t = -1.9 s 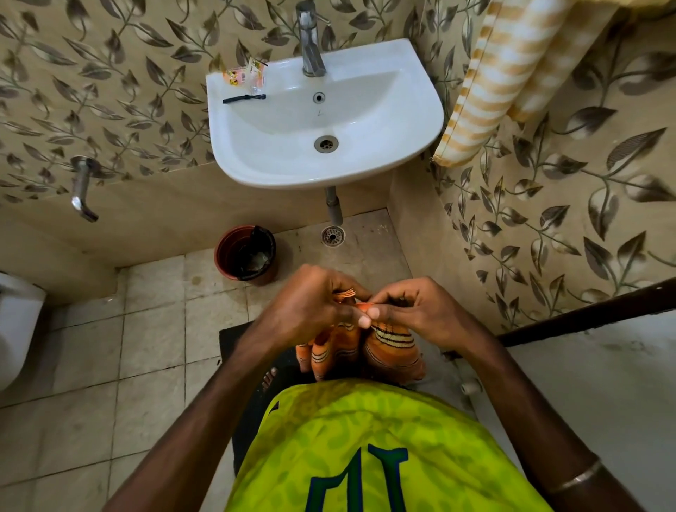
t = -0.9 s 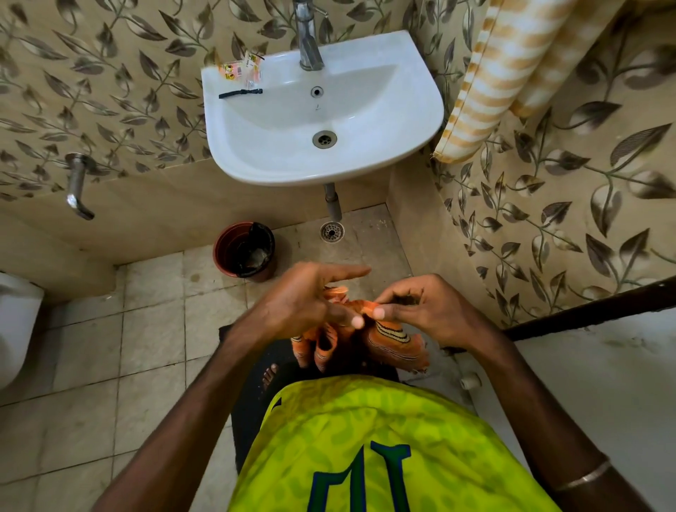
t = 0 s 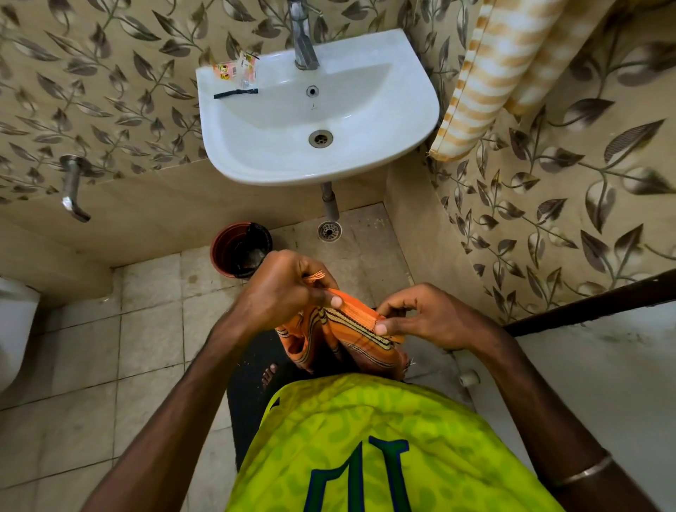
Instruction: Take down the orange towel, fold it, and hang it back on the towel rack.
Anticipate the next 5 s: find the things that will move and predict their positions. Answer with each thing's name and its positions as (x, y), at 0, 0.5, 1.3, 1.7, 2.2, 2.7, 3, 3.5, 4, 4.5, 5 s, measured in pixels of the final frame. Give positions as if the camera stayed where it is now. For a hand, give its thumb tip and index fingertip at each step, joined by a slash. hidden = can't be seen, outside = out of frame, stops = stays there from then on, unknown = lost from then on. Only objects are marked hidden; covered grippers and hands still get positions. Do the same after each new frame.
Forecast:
orange plaid towel: (344, 333) (362, 341) (359, 332) (358, 324) (368, 330) (363, 323) (351, 323) (348, 326) (351, 331) (358, 324) (362, 323)
left hand: (338, 300)/(337, 292) (369, 324)/(379, 275) (359, 300)/(359, 290) (349, 291)/(349, 283) (371, 304)/(369, 294) (350, 291)/(349, 284) (349, 282)/(344, 273) (313, 267)/(315, 263) (339, 281)/(348, 256) (346, 263)/(351, 262) (347, 261)/(369, 267)
right hand: (376, 326)/(372, 326) (362, 305)/(362, 309) (379, 307)/(384, 315) (387, 297)/(386, 303) (379, 308)/(380, 305) (408, 295)/(401, 280) (412, 316)/(391, 305) (397, 304)/(394, 295) (350, 292)/(343, 288) (370, 279)/(368, 279) (363, 271)/(359, 266)

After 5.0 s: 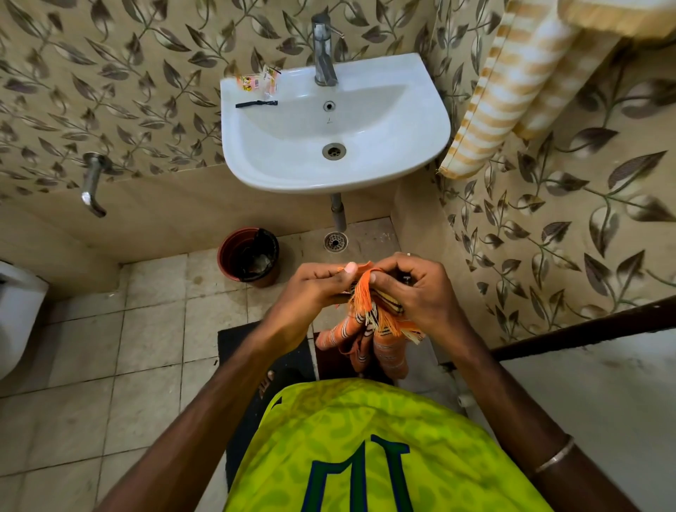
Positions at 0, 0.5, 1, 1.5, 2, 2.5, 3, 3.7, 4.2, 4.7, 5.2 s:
orange plaid towel: (365, 327) (366, 331) (369, 334) (360, 329) (354, 332) (347, 326) (347, 321) (339, 306) (352, 331) (343, 330) (339, 321)
left hand: (355, 266)/(375, 273) (352, 269)/(375, 277) (367, 297)/(373, 282) (350, 280)/(359, 281) (351, 277)/(361, 276) (334, 269)/(346, 266) (327, 261)/(337, 258) (290, 232)/(298, 249) (381, 310)/(366, 261) (353, 279)/(356, 270) (321, 272)/(324, 262)
right hand: (369, 277)/(367, 272) (366, 279)/(376, 285) (362, 279)/(391, 298) (368, 296)/(370, 280) (366, 301)/(350, 270) (362, 303)/(355, 289) (363, 310)/(360, 297) (360, 295)/(367, 287) (362, 283)/(370, 276) (369, 306)/(362, 294) (369, 295)/(369, 291)

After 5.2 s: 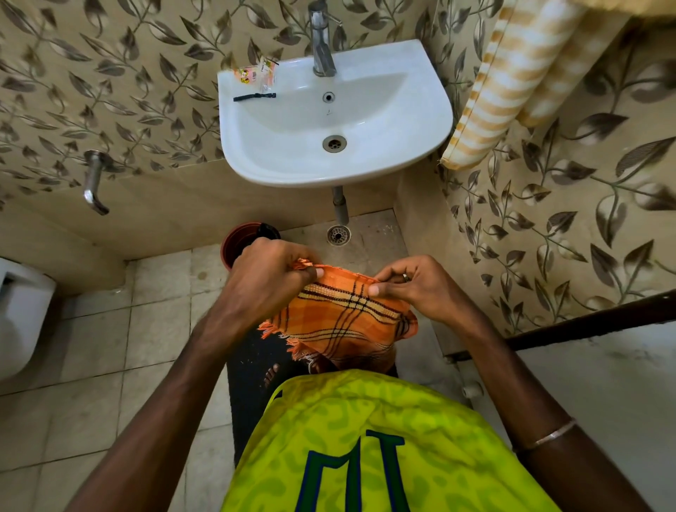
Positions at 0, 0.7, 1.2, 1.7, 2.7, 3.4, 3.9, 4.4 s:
orange plaid towel: (340, 317) (348, 333) (342, 330) (342, 324) (346, 335) (354, 336) (365, 334) (359, 328)
left hand: (321, 268)/(323, 257) (350, 288)/(361, 282) (332, 278)/(340, 275) (331, 286)/(342, 239) (350, 293)/(347, 283) (377, 299)/(376, 273) (387, 301)/(389, 274) (372, 285)/(361, 279)
right hand: (370, 290)/(370, 286) (362, 297)/(356, 292) (373, 303)/(369, 291) (365, 299)/(368, 294) (378, 304)/(372, 289) (371, 294)/(367, 289) (385, 294)/(378, 288) (387, 301)/(383, 290)

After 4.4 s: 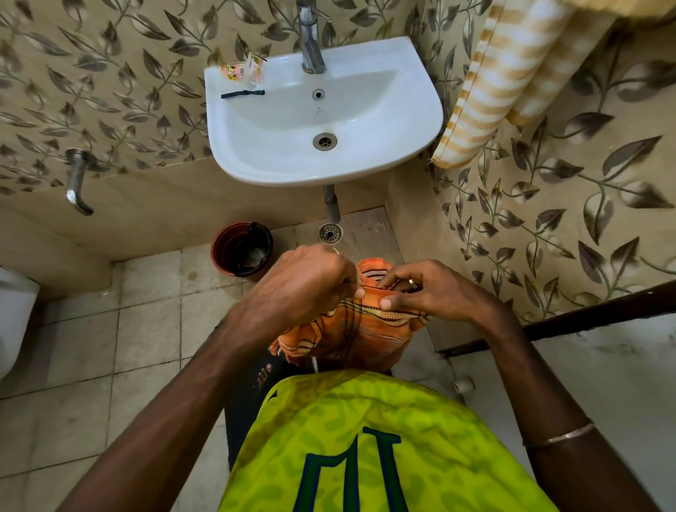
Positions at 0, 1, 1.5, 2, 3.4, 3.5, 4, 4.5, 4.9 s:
orange plaid towel: (353, 329) (361, 335) (363, 336) (353, 338) (352, 338) (351, 337) (362, 343) (356, 347) (348, 339)
left hand: (365, 286)/(354, 280) (388, 310)/(396, 262) (371, 298)/(379, 292) (349, 299)/(354, 292) (344, 304)/(348, 295) (345, 307)/(350, 281) (381, 307)/(380, 297) (369, 316)/(371, 303) (353, 308)/(354, 293)
right hand: (380, 302)/(376, 290) (378, 307)/(383, 298) (386, 321)/(380, 302) (386, 308)/(384, 296) (389, 310)/(390, 297) (384, 310)/(388, 300) (386, 320)/(386, 304) (411, 326)/(400, 302) (432, 290)/(420, 274)

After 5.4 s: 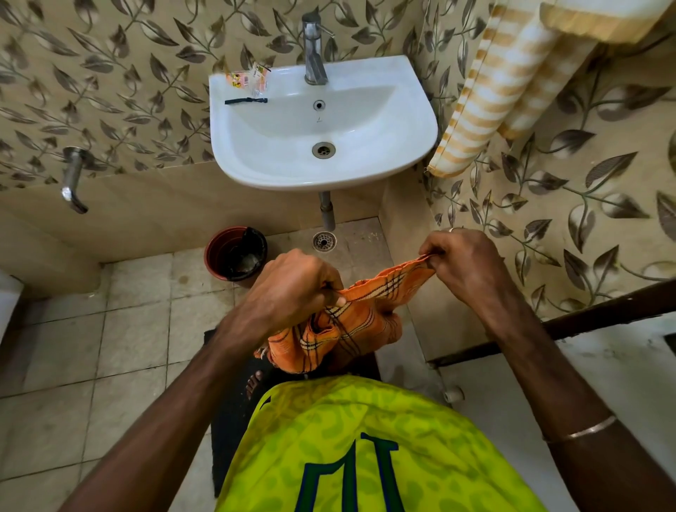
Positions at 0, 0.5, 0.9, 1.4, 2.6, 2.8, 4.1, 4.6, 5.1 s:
orange plaid towel: (346, 325) (342, 331) (353, 344) (350, 318) (351, 314) (351, 313) (312, 270) (319, 254) (318, 243)
left hand: (348, 297)/(345, 287) (357, 299)/(355, 289) (375, 314)/(375, 302) (374, 212)/(352, 235) (356, 267)/(357, 255) (356, 264)/(353, 249) (235, 193)/(230, 183) (233, 164)/(229, 155) (225, 160)/(221, 151)
right hand: (429, 256)/(420, 251) (429, 249)/(425, 247) (425, 231)/(427, 228) (347, 251)/(337, 240) (351, 259)/(366, 232) (350, 258)/(369, 228) (416, 274)/(402, 241) (422, 255)/(402, 258) (422, 246)/(428, 243)

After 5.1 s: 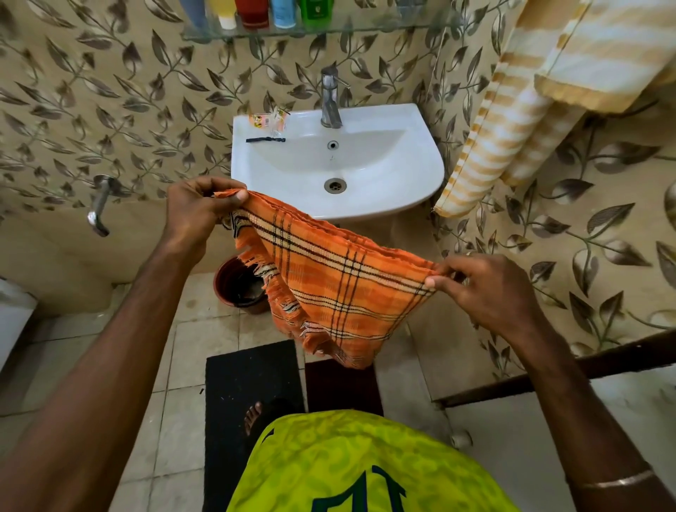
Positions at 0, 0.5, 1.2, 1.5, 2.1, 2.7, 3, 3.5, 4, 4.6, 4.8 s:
orange plaid towel: (327, 277) (339, 292) (338, 276) (338, 278) (332, 280) (334, 284) (333, 290) (350, 303) (351, 288) (321, 254) (320, 242)
left hand: (245, 197)/(242, 188) (260, 210)/(257, 203) (265, 213)/(266, 213) (260, 202)/(262, 201) (251, 195)/(252, 194) (264, 194)/(263, 188) (275, 212)/(276, 208) (339, 259)/(336, 252) (359, 239)/(355, 214) (295, 171)/(287, 140) (259, 136)/(258, 118)
right hand: (427, 285)/(434, 282) (413, 288)/(419, 289) (440, 258)/(447, 261) (438, 248)/(452, 252) (426, 265)/(443, 264) (391, 309)/(351, 260) (395, 306)/(365, 229) (347, 259)/(389, 201) (369, 229)/(408, 179) (356, 245)/(355, 224) (345, 228)/(339, 204)

